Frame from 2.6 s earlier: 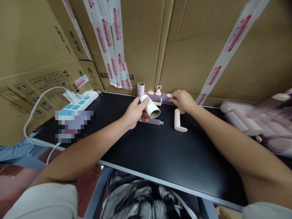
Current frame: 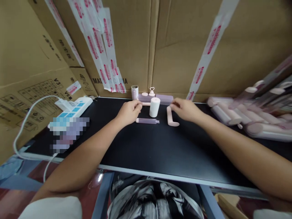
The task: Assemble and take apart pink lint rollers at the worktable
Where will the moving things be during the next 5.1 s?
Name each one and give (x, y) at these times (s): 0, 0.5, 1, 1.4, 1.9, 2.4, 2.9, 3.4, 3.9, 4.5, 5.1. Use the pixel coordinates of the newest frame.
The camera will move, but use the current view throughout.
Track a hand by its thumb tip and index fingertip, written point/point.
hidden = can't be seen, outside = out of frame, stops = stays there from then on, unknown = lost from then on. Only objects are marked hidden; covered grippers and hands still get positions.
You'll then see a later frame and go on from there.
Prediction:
white adhesive paper roll: (155, 108) (155, 108) (155, 108) (155, 106) (157, 104) (162, 108) (166, 113) (165, 112) (163, 111) (166, 126) (169, 130)
round pink roll end cap: (156, 99) (156, 99) (156, 99) (155, 98) hidden hidden hidden hidden hidden hidden (174, 121)
pink roller frame: (171, 117) (178, 113) (202, 109) (190, 110) (186, 109) (188, 112) (190, 115) (187, 115) (195, 113) (191, 127) (199, 137)
left hand: (141, 105)/(143, 106) (147, 109)/(148, 103) (148, 108)/(149, 97) (156, 113)/(156, 97) (160, 111)/(153, 92) (166, 117)/(154, 90) (173, 122)/(156, 95) (169, 120)/(156, 95) (173, 126)/(159, 94) (165, 138)/(174, 113) (173, 151)/(176, 119)
right hand: (170, 104)/(171, 105) (180, 119)/(175, 107) (174, 118)/(179, 112) (178, 109)/(176, 109) (172, 108)/(169, 110) (175, 106)/(172, 108) (172, 107)/(169, 111) (172, 107)/(168, 110) (173, 108)/(172, 113) (178, 125)/(174, 118) (179, 129)/(181, 126)

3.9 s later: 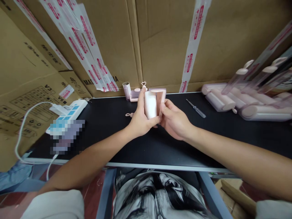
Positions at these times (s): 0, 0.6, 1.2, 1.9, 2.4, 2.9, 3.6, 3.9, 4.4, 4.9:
white adhesive paper roll: (151, 105) (156, 120) (157, 123) (156, 119) (152, 115) (160, 114) (161, 108) (162, 111) (161, 111) (159, 111)
pink roller frame: (161, 103) (164, 121) (167, 129) (165, 119) (160, 121) (163, 123) (161, 117) (160, 119) (161, 118) (177, 110)
left hand: (162, 119)/(145, 89) (156, 131)/(162, 106) (163, 143)/(163, 112) (158, 135)/(159, 102) (157, 131)/(154, 105) (156, 131)/(154, 105) (153, 123)/(149, 102) (156, 124)/(150, 105) (156, 122)/(149, 102) (158, 123)/(154, 104)
right hand: (158, 101)/(159, 106) (166, 117)/(162, 110) (165, 121)/(167, 118) (168, 123)/(167, 107) (164, 127)/(158, 102) (165, 131)/(166, 106) (164, 124)/(167, 99) (162, 125)/(168, 109) (163, 124)/(169, 108) (189, 110)/(154, 111)

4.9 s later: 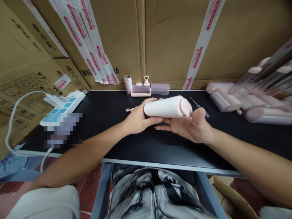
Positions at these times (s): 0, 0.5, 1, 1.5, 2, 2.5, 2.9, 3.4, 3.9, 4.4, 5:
white adhesive paper roll: (163, 108) (170, 113) (170, 116) (148, 118) (148, 91) (185, 85) (185, 86) (189, 90) (190, 90) (196, 93) (186, 91)
pink roller frame: (184, 108) (180, 114) (178, 116) (155, 119) (155, 96) (185, 97) (185, 98) (185, 101) (186, 102) (189, 106) (181, 104)
purple handle with heart loop: (130, 110) (130, 110) (143, 113) (130, 85) (117, 76) (160, 114) (164, 111) (162, 111) (160, 111) (160, 115) (160, 112)
left hand: (161, 121)/(157, 100) (152, 115)/(151, 102) (143, 116)/(142, 112) (136, 91)/(132, 90) (128, 85)/(126, 86) (161, 121)/(159, 119) (160, 118)/(158, 120) (161, 114)/(158, 122) (161, 116)/(159, 121) (161, 116)/(161, 124) (162, 114)/(161, 121)
right hand: (200, 109)/(158, 107) (178, 133)/(170, 106) (177, 129)/(167, 110) (154, 131)/(141, 108) (159, 92)/(142, 89) (231, 86)/(170, 89) (228, 93)/(166, 89) (212, 106)/(170, 91) (218, 104)/(180, 86) (201, 123)/(188, 77) (193, 116)/(178, 82)

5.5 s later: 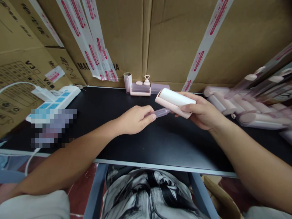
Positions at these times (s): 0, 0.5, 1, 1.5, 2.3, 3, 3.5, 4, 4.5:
white adhesive paper roll: (178, 99) (183, 105) (183, 106) (183, 106) (178, 107) (173, 108) (171, 109) (174, 106) (171, 110)
pink roller frame: (172, 107) (175, 111) (174, 109) (173, 110) (168, 110) (162, 110) (160, 109) (163, 108) (162, 111)
purple handle with heart loop: (157, 114) (159, 115) (159, 113) (157, 113) (155, 114) (150, 112) stops
translucent purple roller cover: (159, 88) (159, 88) (159, 88) (159, 88) (159, 88) (159, 88) (160, 87) (182, 104) (175, 110)
left hand: (157, 117)/(152, 120) (158, 118)/(153, 120) (159, 118)/(153, 119) (158, 118)/(152, 118) (157, 118)/(151, 118) (151, 119)/(147, 116) (149, 119)/(146, 115) (152, 118)/(148, 115) (150, 119)/(147, 117)
right hand: (178, 109)/(172, 96) (182, 119)/(173, 106) (174, 113)/(170, 107) (171, 115)/(173, 105) (166, 113)/(170, 105) (175, 86)/(166, 89) (160, 91)/(164, 86) (183, 104)/(179, 100) (176, 111)/(173, 106)

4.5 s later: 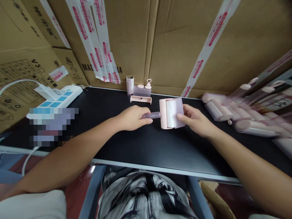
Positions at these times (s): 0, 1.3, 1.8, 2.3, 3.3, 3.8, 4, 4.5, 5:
pink roller frame: (163, 114) (211, 122) hidden hidden (266, 135) hidden hidden hidden hidden
purple handle with heart loop: (151, 116) (229, 108) hidden hidden hidden hidden hidden hidden hidden
translucent purple roller cover: (177, 113) (201, 125) hidden hidden hidden hidden hidden hidden hidden
translucent purple handle tube: (129, 86) (129, 86) (129, 86) (129, 86) (129, 86) (129, 86) (129, 86) (129, 85) (148, 94)
pink heart-loop handle cap: (149, 84) (149, 84) (149, 84) (149, 84) (149, 84) (149, 84) (148, 84) (149, 80) (167, 97)
left hand: (151, 122)/(148, 119) (165, 119)/(165, 124) (167, 128)/(165, 129) (165, 132)/(164, 129) (164, 135)/(162, 130) (146, 109)/(144, 111) (132, 95)/(131, 97) (132, 82)/(127, 84) (144, 93)/(139, 92)
right hand: (177, 115)/(173, 110) (206, 129)/(209, 119) unknown

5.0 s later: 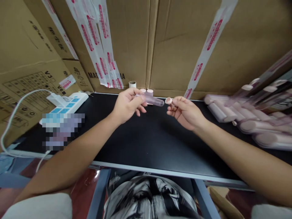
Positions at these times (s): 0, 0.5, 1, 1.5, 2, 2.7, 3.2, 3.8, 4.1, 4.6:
pink roller frame: (145, 102) (145, 102) (145, 102) (145, 102) (145, 102) (145, 102) (145, 102) (144, 104) (148, 106) (146, 118)
translucent purple handle tube: (151, 99) (156, 113) (156, 113) (159, 120) (159, 124) (155, 125) (153, 123) (160, 108) stops
pink heart-loop handle cap: (169, 101) (174, 115) (176, 114) (173, 118) (171, 124) (167, 126) (165, 124) (169, 117) stops
left hand: (147, 98)/(142, 97) (152, 112)/(147, 109) (153, 116)/(149, 112) (154, 126)/(152, 125) (155, 129)/(150, 130) (152, 129)/(148, 126) (154, 127)/(153, 118) (137, 107)/(139, 102) (142, 107)/(141, 100) (143, 105)/(141, 103)
right hand: (171, 101)/(175, 103) (174, 115)/(172, 112) (171, 118)/(168, 115) (170, 121)/(167, 118) (172, 126)/(165, 123) (164, 125)/(166, 128) (162, 127)/(158, 123) (164, 118)/(164, 114) stops

